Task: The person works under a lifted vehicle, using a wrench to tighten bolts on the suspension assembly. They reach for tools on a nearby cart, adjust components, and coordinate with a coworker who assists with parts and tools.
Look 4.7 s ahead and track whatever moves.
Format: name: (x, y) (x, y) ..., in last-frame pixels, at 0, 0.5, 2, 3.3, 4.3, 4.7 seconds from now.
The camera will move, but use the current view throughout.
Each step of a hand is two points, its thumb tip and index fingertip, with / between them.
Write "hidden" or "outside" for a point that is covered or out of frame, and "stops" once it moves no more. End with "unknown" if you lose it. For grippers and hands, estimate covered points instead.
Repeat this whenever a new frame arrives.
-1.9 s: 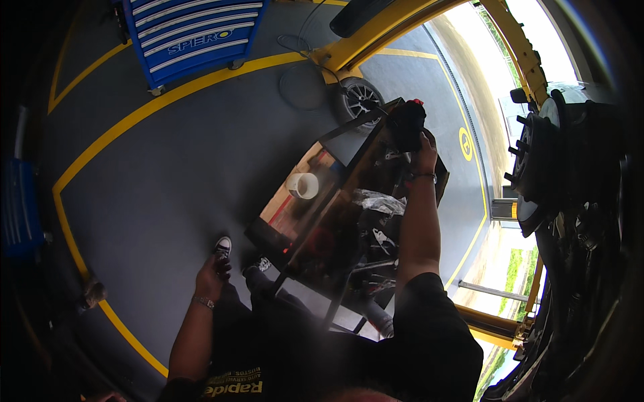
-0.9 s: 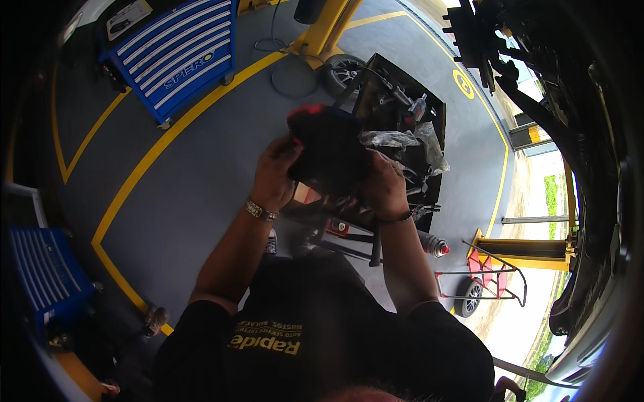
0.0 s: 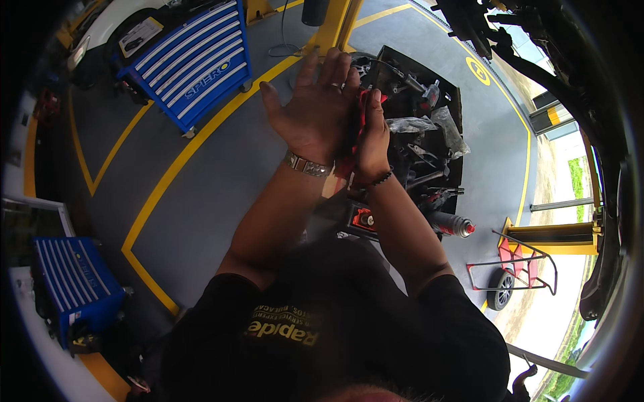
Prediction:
red and black rag: (361, 123) (313, 166) (325, 152) (299, 187) (379, 219) (417, 232)
left hand: (251, 84)/(305, 49) (232, 55)/(280, 17) (219, 65)/(257, 36) (436, 265)/(452, 243) (378, 207)/(396, 207) (425, 255)/(424, 233)
right hand: (373, 93)/(349, 94) (326, 126)/(312, 158) (328, 116)/(312, 145) (301, 194)/(314, 191) (418, 208)/(407, 205) (424, 241)/(406, 239)

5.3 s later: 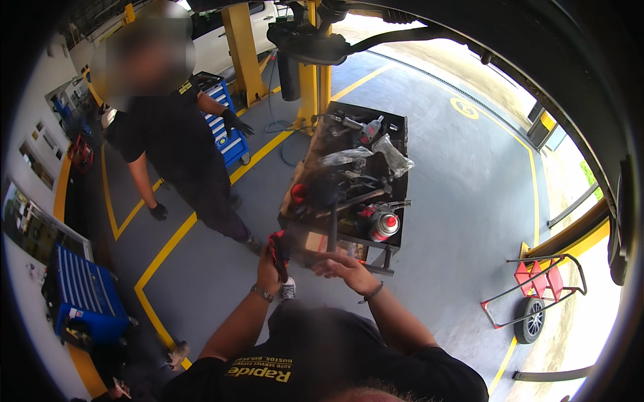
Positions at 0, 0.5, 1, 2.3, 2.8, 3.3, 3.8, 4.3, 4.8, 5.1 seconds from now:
red and black rag: (280, 253) (298, 251) (287, 247) (320, 196) stops
left hand: (271, 242)/(282, 238) (274, 243)/(291, 236) (271, 234)/(293, 227) (315, 238)/(310, 231) (316, 242)/(315, 238) (316, 243)/(320, 236) (319, 259)/(321, 245) (313, 261)/(321, 249) (306, 245)/(307, 228) (311, 263)/(317, 248)
right hand: (328, 260)/(316, 256) (354, 253)/(344, 251) (371, 267)/(372, 261) (393, 257)/(401, 254) (393, 255)/(399, 251) (396, 251)/(401, 253) stops

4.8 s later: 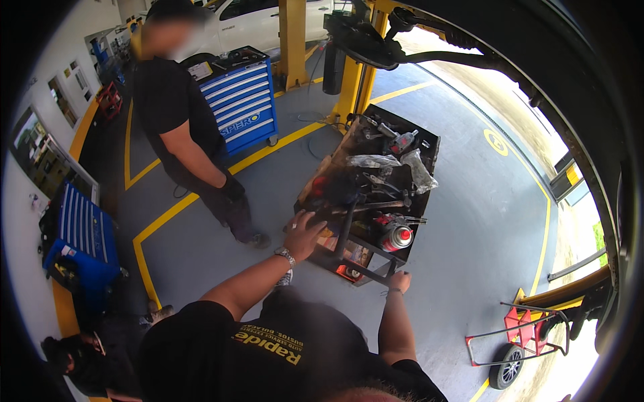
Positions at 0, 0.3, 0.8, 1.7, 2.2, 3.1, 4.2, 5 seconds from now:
left hand: (316, 238)/(321, 221) (315, 257)/(325, 244) (316, 261)/(324, 242) (309, 254)/(321, 240) (307, 251)/(320, 240) (309, 248)/(320, 239) (309, 256)/(319, 240) (307, 252)/(314, 238)
right hand: (402, 270)/(403, 273) (402, 268)/(404, 272) (400, 268)/(400, 273) (399, 268)/(397, 273) (398, 268)/(396, 272) (399, 271)/(400, 273) (400, 273)/(399, 274) (397, 275)/(383, 275)

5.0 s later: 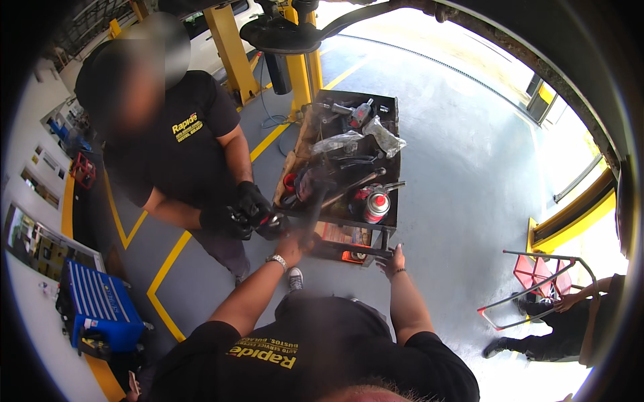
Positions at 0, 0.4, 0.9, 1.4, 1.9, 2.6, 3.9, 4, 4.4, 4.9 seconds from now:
smartphone: hidden hidden hidden hidden hidden hidden (338, 320) (339, 322) (337, 330) (344, 338)
small black and amber vape-like device: hidden hidden hidden hidden (304, 223) (233, 312) (241, 251) (243, 258) (245, 263) (268, 258)
left hand: (300, 249)/(302, 234) (304, 250)/(304, 233) (308, 244)/(309, 231) (314, 240)/(314, 224) (308, 245)/(312, 229) (233, 321)/(223, 309) (238, 254)/(240, 246) (240, 262)/(242, 253) (246, 268)/(242, 262) (265, 261)/(265, 257)
right hand: (397, 244)/(384, 248) (364, 291)/(363, 295) (366, 238)/(366, 239) (378, 239)/(378, 239) (369, 274)/(369, 274) (361, 308)/(358, 307) (338, 328)/(338, 320) (340, 330)/(341, 323) (338, 334)/(340, 329) (342, 325)/(344, 326)

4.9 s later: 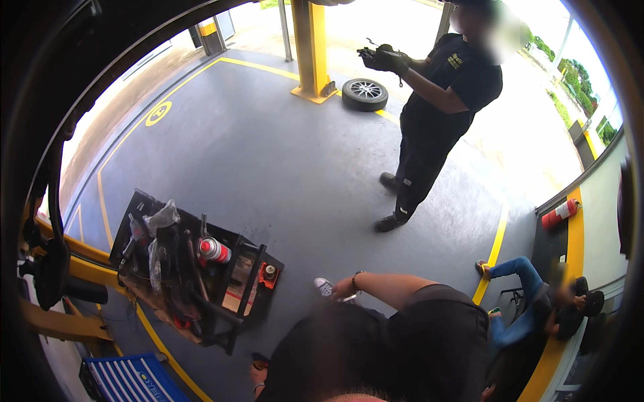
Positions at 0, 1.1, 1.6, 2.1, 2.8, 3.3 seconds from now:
smartphone: (347, 297) (353, 296) (357, 294) (355, 282) (299, 311) (286, 391)
small black and amber vape-like device: (260, 360) (253, 354) (255, 354) (255, 357) (267, 371) (276, 399)
left hand: (263, 363)/(258, 362) (261, 357)/(255, 356) (265, 358)/(258, 357) (265, 360)/(256, 359) (272, 378)/(263, 372) outside/(267, 399)
right hand: (331, 299)/(335, 297) (330, 296)/(335, 293) (332, 296)/(339, 297) (358, 283)/(366, 286) (306, 294)/(289, 314) (295, 377)/(279, 397)

